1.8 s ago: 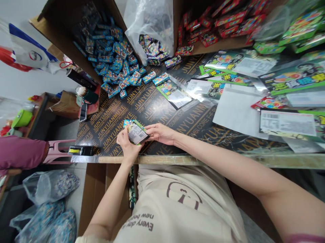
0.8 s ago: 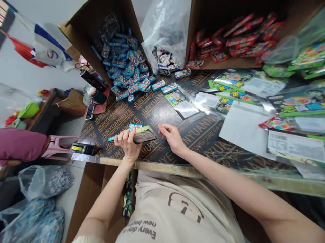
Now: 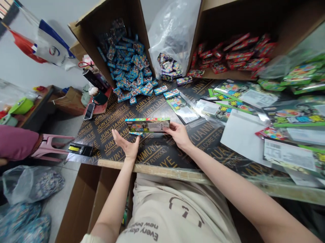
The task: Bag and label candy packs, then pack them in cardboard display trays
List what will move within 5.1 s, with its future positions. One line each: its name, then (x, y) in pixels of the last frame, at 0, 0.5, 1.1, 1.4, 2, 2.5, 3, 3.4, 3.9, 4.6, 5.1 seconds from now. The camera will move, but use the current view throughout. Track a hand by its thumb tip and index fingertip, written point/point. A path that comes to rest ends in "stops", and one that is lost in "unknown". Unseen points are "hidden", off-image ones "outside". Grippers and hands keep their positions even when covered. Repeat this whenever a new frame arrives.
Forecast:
green and black printed candy bag: (148, 126) (147, 127) (145, 129) (145, 128) (147, 130) (146, 129) (146, 129) (146, 129) (146, 129) (148, 131) (143, 144)
blue candy pack bundle: hidden hidden hidden hidden hidden hidden hidden hidden hidden (136, 136) (144, 140)
left hand: (140, 135)/(118, 129) (144, 137)/(123, 127) (137, 134)/(132, 134) (137, 133)/(132, 133) (139, 136)/(134, 135) (138, 134)/(132, 134) (137, 134)/(133, 133) (138, 134)/(133, 133) (138, 134)/(133, 132) (150, 144)/(135, 124) (155, 150)/(136, 129)
right hand: (161, 129)/(161, 125) (161, 129)/(161, 125) (167, 119)/(164, 124) (169, 118)/(166, 123) (166, 122)/(168, 124) (166, 122)/(168, 124) (165, 124)/(168, 124) (167, 131)/(171, 126) (165, 124)/(168, 125) (162, 125)/(163, 127) (155, 152)/(148, 136)

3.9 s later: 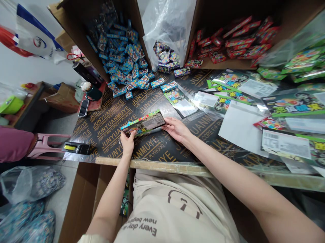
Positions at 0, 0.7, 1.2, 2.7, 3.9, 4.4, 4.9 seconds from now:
green and black printed candy bag: (143, 124) (145, 126) (140, 141) (162, 156) (162, 158) (160, 156) (157, 168)
blue candy pack bundle: hidden (133, 133) (141, 137) (181, 155) (176, 153) hidden hidden
left hand: (135, 130)/(130, 129) (147, 140)/(131, 120) (153, 146)/(132, 126) (169, 163)/(164, 138) (167, 166)/(163, 142) (167, 166)/(163, 140) (159, 185)/(169, 155)
right hand: (162, 119)/(166, 119) (160, 120)/(161, 122) (152, 149)/(145, 133) (187, 167)/(180, 153) (179, 164)/(179, 165) (188, 162)/(176, 157) (187, 172)/(187, 178)

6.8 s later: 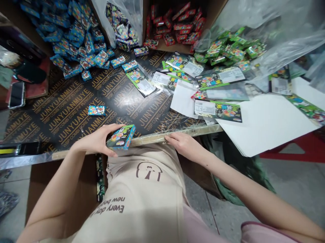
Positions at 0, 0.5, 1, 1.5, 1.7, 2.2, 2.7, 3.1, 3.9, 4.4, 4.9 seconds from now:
green and black printed candy bag: (119, 137) (119, 136) (125, 131) (116, 130) (113, 133) (114, 135) (105, 133) (99, 129) (91, 123) (105, 111) (107, 113)
blue candy pack bundle: (129, 136) (128, 136) (142, 129) (138, 124) (135, 127) (134, 131) (124, 124) (122, 120) (152, 89) stops
left hand: (118, 155)/(126, 126) (120, 153)/(125, 126) (133, 141)/(131, 117) (124, 133)/(130, 118) (125, 135)/(125, 121) (122, 138)/(117, 125) (116, 136)/(108, 122) (111, 131)/(106, 117) (99, 123)/(105, 108) (95, 119)/(99, 101) (96, 123)/(99, 97)
right hand: (170, 140)/(166, 140) (168, 141)/(165, 142) (147, 129)/(142, 116) (142, 133)/(138, 115) (142, 135)/(134, 116) (139, 138)/(131, 119) (135, 130)/(130, 128) (128, 128)/(125, 126) (127, 120)/(124, 116) (126, 115)/(132, 121) (117, 121)/(117, 119)

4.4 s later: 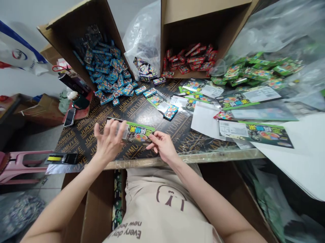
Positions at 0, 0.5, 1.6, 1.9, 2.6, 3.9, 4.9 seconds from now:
green and black printed candy bag: (132, 132) (131, 133) (126, 137) (127, 138) (122, 140) (126, 135) (134, 139)
left hand: (123, 137)/(128, 124) (120, 141)/(125, 119) (125, 142)/(127, 127) (125, 144)/(127, 129) (123, 146)/(122, 130) (128, 141)/(121, 127) (136, 146)/(128, 132)
right hand: (148, 135)/(153, 140) (140, 140)/(140, 138) (146, 134)/(145, 136) (145, 140)/(140, 144) (157, 129)/(148, 140) (149, 137)/(145, 133) unknown

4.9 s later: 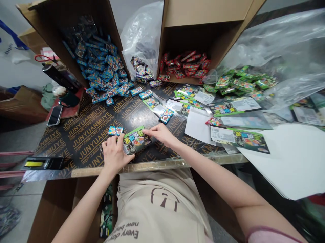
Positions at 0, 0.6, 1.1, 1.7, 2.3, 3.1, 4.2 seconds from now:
green and black printed candy bag: (129, 142) (123, 142) (118, 145) (107, 150) (123, 149) (120, 144) (122, 148)
purple candy pack bundle: (155, 83) (155, 83) (155, 83) (155, 83) (155, 83) (142, 121) (141, 158)
left hand: (131, 151)/(123, 135) (125, 149)/(115, 135) (121, 152)/(113, 138) (110, 155)/(102, 143) (138, 156)/(131, 136) (133, 143)/(129, 132) (136, 154)/(134, 146)

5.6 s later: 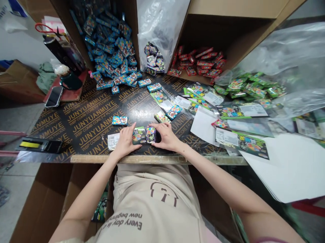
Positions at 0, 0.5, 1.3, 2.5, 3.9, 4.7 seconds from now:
green and black printed candy bag: (127, 138) (131, 139) (130, 141) (127, 139) (150, 134) (153, 139)
blue candy pack bundle: (174, 111) (174, 111) (173, 110) (152, 137) (147, 117) (151, 121)
left hand: (140, 145)/(136, 123) (142, 148)/(137, 123) (145, 145)/(140, 125) (152, 137)/(149, 141) (139, 120)/(143, 125) (148, 118)/(145, 118)
right hand: (153, 142)/(148, 125) (152, 146)/(145, 129) (168, 119)/(172, 99) (154, 149)/(155, 122) (153, 108)/(155, 113) (157, 118)/(157, 119)

